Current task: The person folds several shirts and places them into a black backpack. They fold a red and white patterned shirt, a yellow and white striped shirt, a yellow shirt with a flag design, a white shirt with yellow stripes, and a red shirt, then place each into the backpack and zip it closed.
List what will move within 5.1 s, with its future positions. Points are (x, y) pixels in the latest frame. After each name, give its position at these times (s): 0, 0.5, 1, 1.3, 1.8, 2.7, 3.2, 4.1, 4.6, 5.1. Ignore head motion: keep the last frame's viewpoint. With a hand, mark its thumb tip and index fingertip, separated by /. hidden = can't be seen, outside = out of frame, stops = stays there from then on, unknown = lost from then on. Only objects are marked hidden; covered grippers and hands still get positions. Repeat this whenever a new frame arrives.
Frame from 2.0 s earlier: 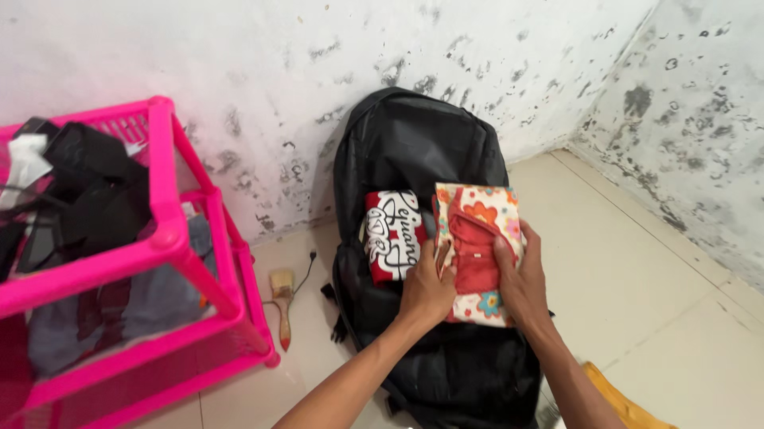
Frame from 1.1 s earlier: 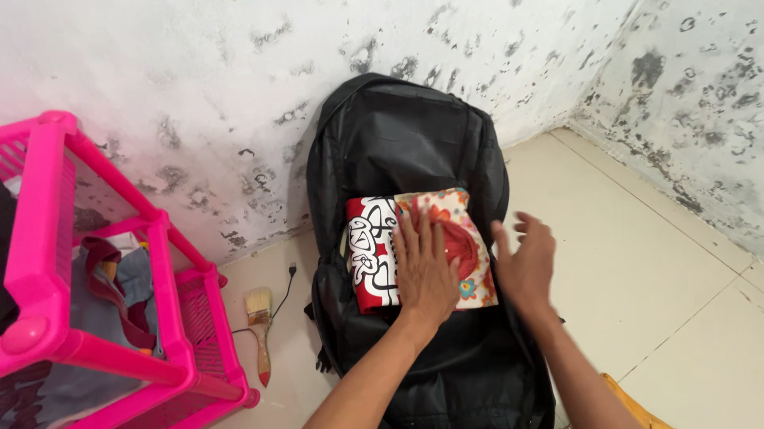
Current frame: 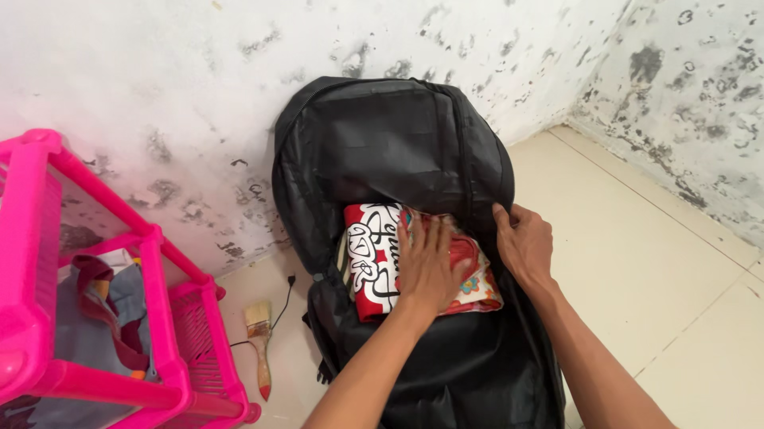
red and floral folded garment: (458, 262) (455, 253) (454, 282) stops
black backpack: (412, 256) (409, 258) (404, 271) stops
left hand: (472, 259)/(445, 212) (468, 270)/(431, 239) (468, 309)/(414, 257) (443, 355)/(396, 296) outside/(431, 411) outside outside outside outside (385, 392)/(353, 366)
right hand: (497, 204)/(506, 225) (497, 204)/(505, 224) (519, 248)/(528, 244) (552, 339)/(572, 317) outside outside outside outside outside outside

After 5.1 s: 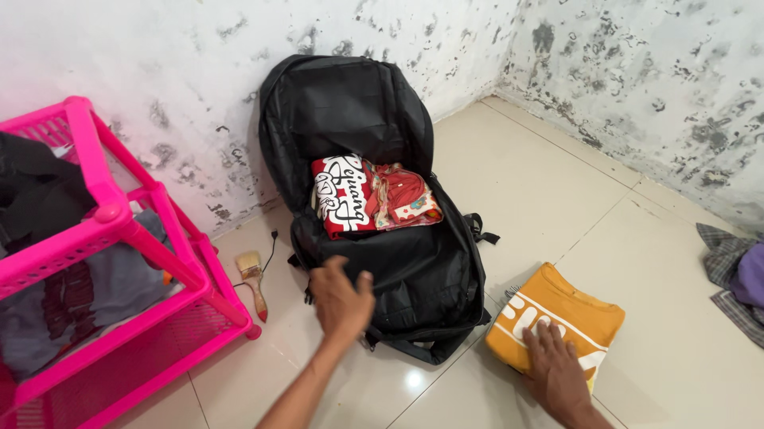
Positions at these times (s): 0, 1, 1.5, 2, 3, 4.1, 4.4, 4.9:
black backpack: (372, 209) (380, 206) (392, 194) (395, 194) (384, 202) stops
orange FILA shirt with striped back: (557, 330) (566, 324) (560, 321) (555, 316) (590, 285) (428, 311) (414, 305) (367, 312)
left hand: (367, 277)/(341, 264) (333, 215)/(322, 221) (353, 207)/(339, 215) (351, 210)/(322, 224) (358, 280)/(364, 277) (352, 290)/(385, 298) (337, 271)/(371, 278) (361, 269)/(400, 283)
right hand: (527, 374)/(526, 326) (540, 376)/(534, 335) (533, 364)/(531, 326) (529, 340)/(539, 329) (612, 285)/(615, 282) (527, 271)/(509, 275) (493, 297)/(499, 281) (429, 294)/(455, 228)

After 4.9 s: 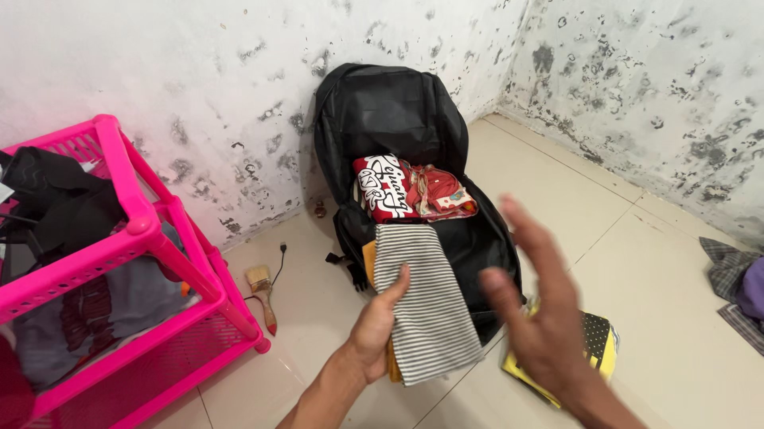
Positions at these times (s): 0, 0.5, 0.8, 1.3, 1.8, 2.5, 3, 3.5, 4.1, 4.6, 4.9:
orange FILA shirt with striped back: (420, 303) (402, 319) (412, 309) (426, 330) (389, 328) (341, 370) (353, 363) (350, 364) (348, 362) (327, 358) (326, 354)
left hand: (406, 265)/(441, 279) (391, 278)/(429, 287) (402, 272)/(439, 286) (421, 286)/(456, 305) (339, 302)/(357, 313) (370, 373)/(360, 341) (381, 367)/(376, 331) (349, 348)/(327, 316) (393, 357)/(381, 344) (378, 348)/(373, 362) (323, 344)/(320, 343)
right hand: (486, 278)/(504, 218) (432, 322)/(434, 275) (489, 284)/(485, 269) (459, 293)/(454, 261) (451, 335)/(443, 349) (404, 377)/(409, 396) (414, 384)/(416, 398) (407, 381)/(414, 398) (408, 375)/(405, 382) (352, 375)/(353, 373) (329, 396)/(327, 364)

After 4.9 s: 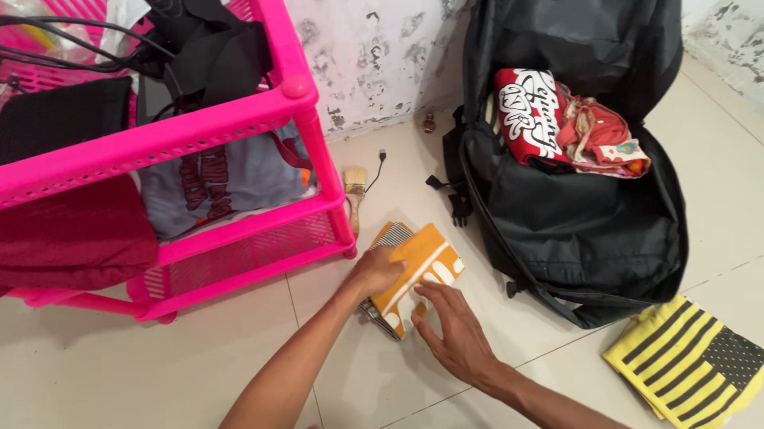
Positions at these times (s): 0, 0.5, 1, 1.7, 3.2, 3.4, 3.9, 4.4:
orange FILA shirt with striped back: (412, 276) (400, 272) (406, 278) (468, 259) (580, 229) (592, 234) (587, 241) (598, 205)
left hand: (405, 264)/(399, 261) (383, 272)/(372, 253) (393, 256)/(372, 248) (463, 253)/(457, 241) (581, 205)/(511, 170) (626, 215)/(572, 182) (627, 195)/(606, 188) (621, 167)/(606, 174)
right hand: (415, 321)/(418, 289) (387, 325)/(388, 281) (431, 304)/(456, 284) (500, 253)/(491, 248) (603, 225)/(607, 206) (618, 226)/(602, 204) (620, 220)/(609, 205) (602, 214)/(635, 178)

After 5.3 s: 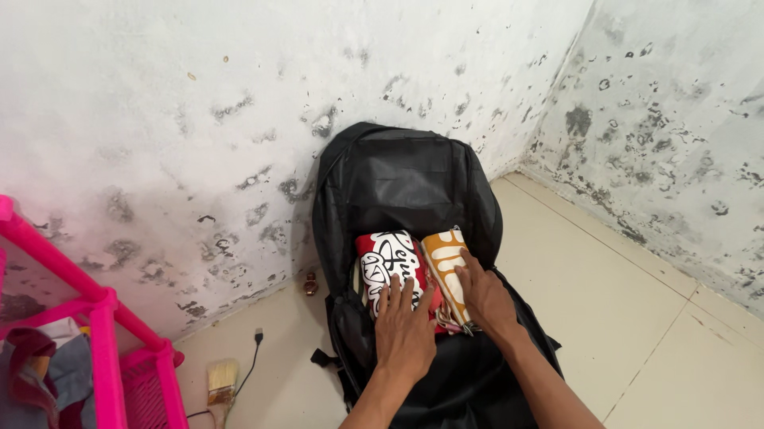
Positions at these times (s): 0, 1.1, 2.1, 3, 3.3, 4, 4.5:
orange FILA shirt with striped back: (451, 274) (468, 279) stops
left hand: (433, 323)/(427, 287) (433, 330)/(412, 279) (436, 337)/(414, 293) outside outside outside outside
right hand: (460, 271)/(466, 253) (433, 294)/(438, 257) (435, 309)/(448, 274) outside outside outside outside

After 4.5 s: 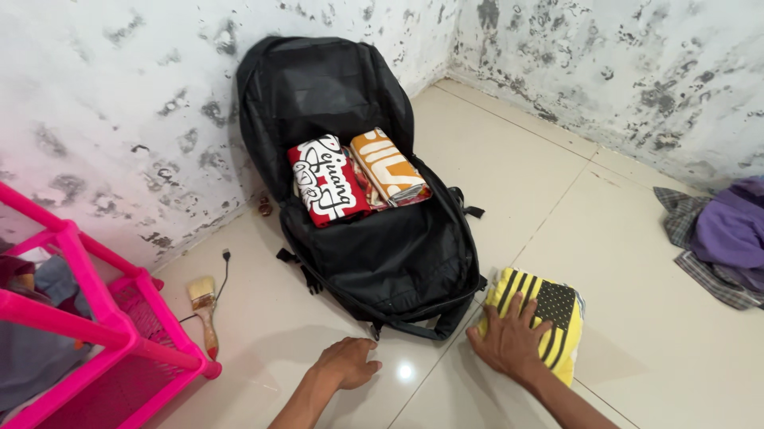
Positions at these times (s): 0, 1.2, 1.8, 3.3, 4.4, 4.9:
yellow shirt with black flag print: (534, 322) (582, 300) (483, 261) (320, 366) (320, 370) (315, 373)
left hand: (377, 366)/(371, 344) (352, 368)/(349, 351) (353, 299)/(360, 294) (354, 373)/(325, 312) (261, 369)/(239, 347) (318, 402)/(285, 356)
right hand: (472, 327)/(489, 303) (608, 271)/(602, 276) (513, 241)/(486, 232) (361, 358)/(365, 344) (353, 357)/(366, 361) (346, 355)/(363, 347)

